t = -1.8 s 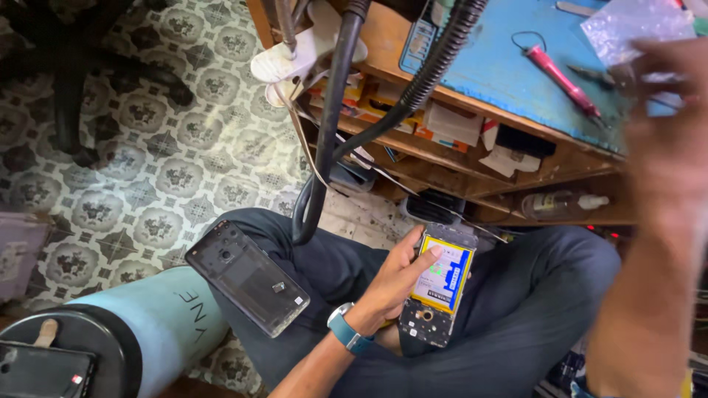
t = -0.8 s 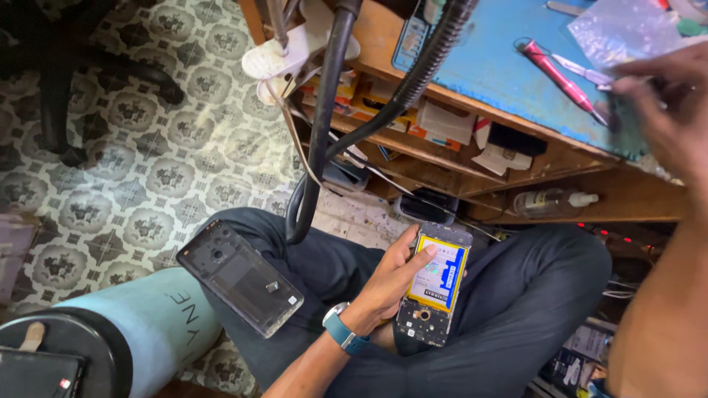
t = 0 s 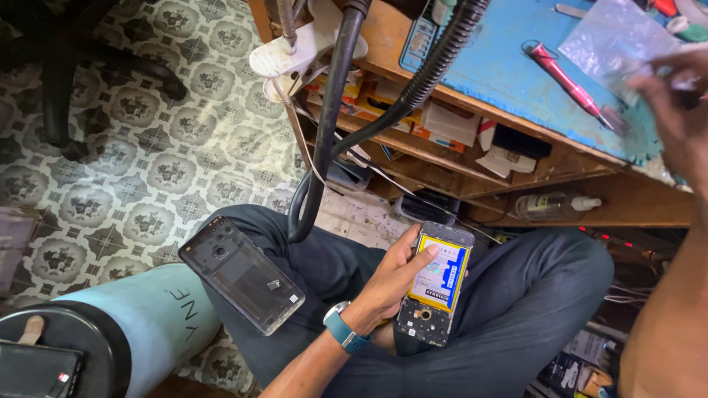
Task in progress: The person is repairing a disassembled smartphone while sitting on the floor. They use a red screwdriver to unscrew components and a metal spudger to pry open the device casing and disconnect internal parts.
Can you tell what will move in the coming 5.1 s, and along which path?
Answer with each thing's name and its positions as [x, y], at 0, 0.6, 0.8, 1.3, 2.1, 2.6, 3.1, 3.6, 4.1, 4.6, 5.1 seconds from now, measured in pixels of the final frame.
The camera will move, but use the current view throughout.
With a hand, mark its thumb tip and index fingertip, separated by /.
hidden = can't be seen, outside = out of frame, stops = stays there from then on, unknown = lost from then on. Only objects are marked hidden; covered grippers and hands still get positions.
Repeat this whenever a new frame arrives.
opened smartphone with yellow-edged battery: [437, 284] [437, 283] [436, 283] [437, 283] [434, 282] [433, 283] [426, 273] [424, 261] stops
metal spudger: [635, 67] [662, 56] [660, 86] [682, 56] [659, 79] [664, 55] [628, 268] [502, 263] [496, 256] [506, 235] [504, 252]
black phone speaker module: [449, 233] [449, 232] [448, 231] [449, 231] [446, 232] [444, 232] [429, 225] [418, 216] stops
left hand: [437, 247]/[447, 236] [437, 248]/[444, 233] [436, 246]/[445, 233] [437, 247]/[445, 233] [435, 247]/[444, 235] [433, 247]/[442, 233] [419, 235]/[422, 217] [419, 231]/[421, 210] [423, 234]/[424, 211] [423, 237]/[424, 219] [424, 236]/[427, 214]
right hand: [640, 87]/[651, 73] [675, 67]/[665, 65] [683, 63]/[665, 77] [678, 87]/[678, 42] [670, 82]/[662, 87] [652, 81]/[658, 72] [583, 217]/[583, 199] [483, 243]/[483, 231] [475, 239]/[474, 227] [487, 228]/[478, 221] [480, 236]/[477, 226]

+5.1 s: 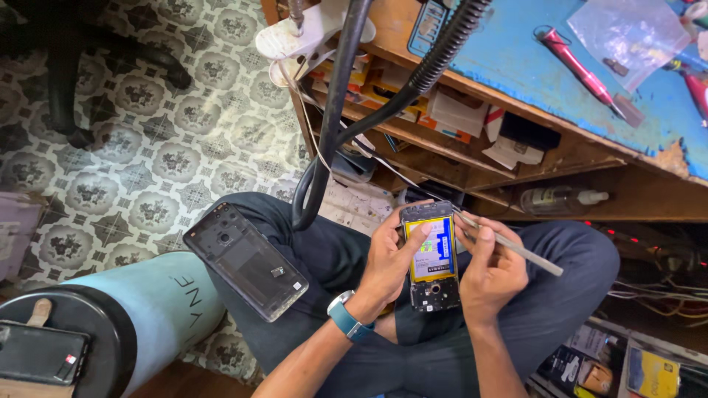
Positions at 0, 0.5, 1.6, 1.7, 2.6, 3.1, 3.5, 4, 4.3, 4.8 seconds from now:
opened smartphone with yellow-edged battery: [431, 256] [429, 254] [429, 272] [428, 273] [428, 274] [428, 267] [426, 261] [427, 272] [429, 271] [428, 265]
metal spudger: [510, 244] [517, 228] [458, 255] [444, 267] [517, 279] [505, 276] [482, 289] [504, 232] [497, 228] [510, 259]
black phone speaker module: [426, 210] [427, 213] [435, 225] [433, 225] [431, 220] [429, 218] stops
left hand: [429, 227]/[433, 206] [432, 233]/[435, 210] [432, 243]/[440, 214] [432, 242]/[438, 212] [434, 234]/[431, 211] [432, 233]/[429, 209] [430, 235]/[422, 214] [432, 232]/[425, 213] [437, 237]/[428, 215] [432, 232]/[421, 210]
right hand: [485, 228]/[483, 219] [487, 219]/[481, 213] [458, 245]/[476, 242] [455, 243]/[469, 244] [497, 250]/[496, 235] [487, 248]/[481, 234] [463, 246]/[465, 236] [500, 224]/[479, 222] [499, 219]/[478, 222] [493, 238]/[480, 228]

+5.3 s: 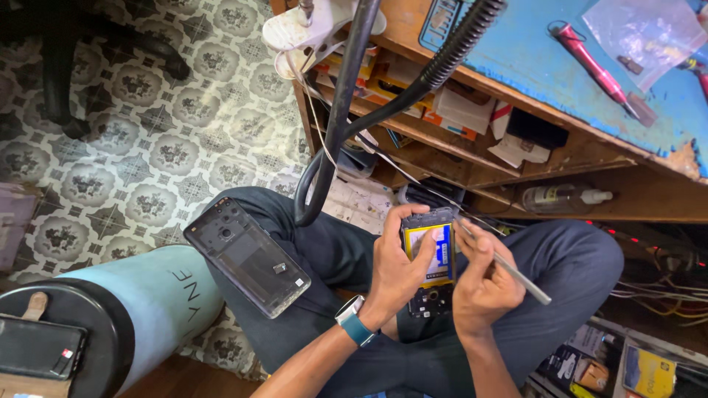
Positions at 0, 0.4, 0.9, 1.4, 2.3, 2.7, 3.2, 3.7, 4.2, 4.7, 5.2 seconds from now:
opened smartphone with yellow-edged battery: [429, 262] [431, 272] [430, 279] [429, 265] [428, 258] [428, 258] [428, 259] [426, 260] [424, 258] [422, 264] [421, 253]
metal spudger: [504, 264] [506, 224] [514, 218] [521, 212] [495, 213] [491, 213] [491, 214] [491, 208] [488, 213] [491, 208] [639, 140]
black phone speaker module: [427, 218] [429, 220] [441, 230] [465, 216] [441, 216] [438, 216] [436, 217] [440, 218] [441, 217] [442, 219] [539, 113]
left hand: [435, 232]/[423, 210] [436, 233]/[430, 213] [444, 239]/[438, 222] [435, 233]/[431, 204] [431, 231]/[425, 196] [428, 230]/[423, 194] [429, 225]/[424, 195] [423, 220]/[418, 197] [422, 219]/[417, 195] [417, 217]/[418, 200] [405, 213]/[407, 203]
right hand: [484, 236]/[474, 226] [503, 216]/[483, 217] [457, 245]/[456, 221] [486, 218]/[486, 204] [466, 220]/[469, 208] [463, 220]/[466, 208] [462, 221]/[465, 209] [468, 219]/[462, 210] [466, 218]/[458, 210] [470, 219]/[457, 211] [574, 131]/[584, 135]

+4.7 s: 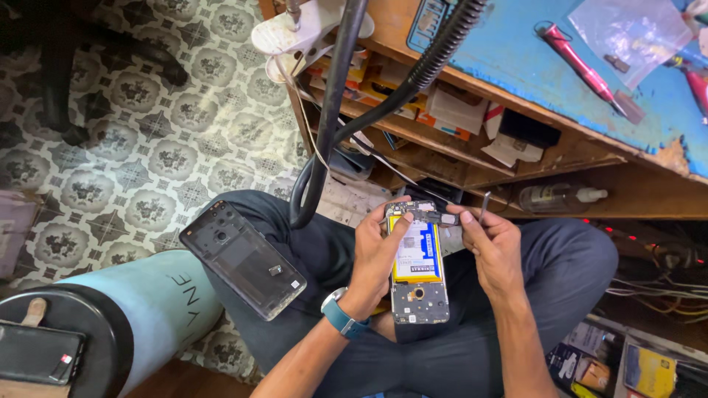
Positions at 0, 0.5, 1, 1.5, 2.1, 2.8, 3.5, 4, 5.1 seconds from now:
opened smartphone with yellow-edged battery: [417, 262] [416, 251] [408, 244] [400, 240] [408, 222] [419, 249] [438, 238] [410, 267] [408, 268]
metal spudger: [485, 206] [624, 135] [507, 17] [531, 50] stops
red screwdriver: [580, 67] [580, 67] [580, 67] [580, 67] [580, 67] [580, 67] hidden hidden [441, 257]
black phone speaker module: [436, 218] [525, 110] [495, 57] stops
left hand: [411, 216]/[412, 199] [399, 212]/[402, 202] [402, 217]/[408, 208] [389, 209]/[375, 181] [370, 201]/[366, 182] [389, 206]/[456, 214] [412, 198]/[468, 201] [378, 226]/[425, 204] [379, 231]/[408, 200]
right hand: [464, 217]/[452, 210] [562, 128]/[571, 131] [549, 44]/[540, 17] [447, 235]/[439, 214] [441, 254]/[450, 223] [636, 97]/[637, 74] [608, 97]/[628, 35] unknown

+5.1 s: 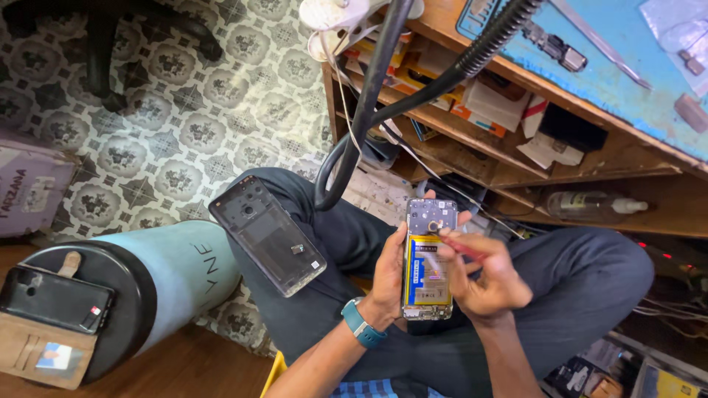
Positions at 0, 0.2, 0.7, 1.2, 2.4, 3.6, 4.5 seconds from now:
opened smartphone with yellow-edged battery: [429, 260] [427, 260] [427, 261] [426, 261] [419, 242] [425, 264] [431, 269]
red screwdriver: [467, 250] [448, 248] [463, 233] [458, 230] [386, 281] [514, 251] [455, 241]
left hand: [404, 220]/[435, 193] [401, 222]/[432, 198] [402, 223]/[433, 199] [400, 221]/[432, 201] [387, 218]/[417, 193] [398, 221]/[429, 193] [408, 228]/[441, 215]
right hand: [449, 244]/[483, 241] [442, 241]/[451, 232] [450, 237]/[470, 228] [451, 237]/[480, 222] [402, 247]/[405, 222] [492, 242]/[568, 232] [437, 242]/[479, 232]

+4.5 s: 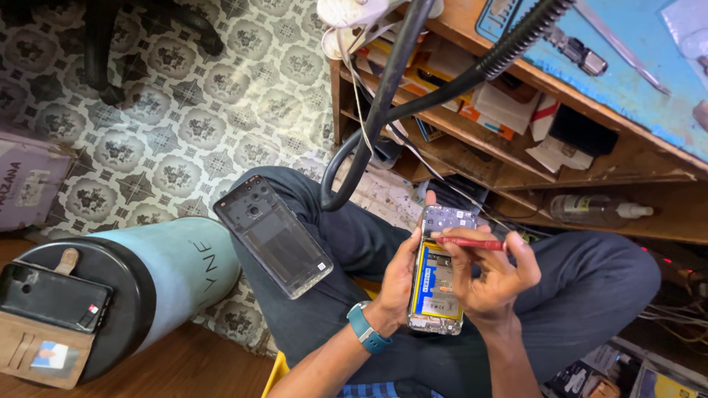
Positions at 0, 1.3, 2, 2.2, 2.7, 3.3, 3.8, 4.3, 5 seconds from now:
red screwdriver: [471, 243] [455, 234] [452, 266] [466, 264] [466, 271] [549, 243] [540, 229] [528, 232] [510, 219]
left hand: [419, 228]/[452, 215] [417, 231]/[454, 225] [420, 225]/[437, 191] [423, 231]/[440, 199] [420, 234]/[437, 203] [424, 225]/[450, 194] [426, 228]/[451, 198] [425, 227]/[450, 197] [421, 229]/[447, 205]
right hand: [451, 243]/[498, 234] [438, 245]/[477, 221] [448, 270]/[461, 242] [449, 256]/[478, 230] [454, 253]/[485, 228] [523, 235]/[541, 232] [524, 228]/[589, 232] [511, 232]/[570, 236] [500, 228]/[545, 221]

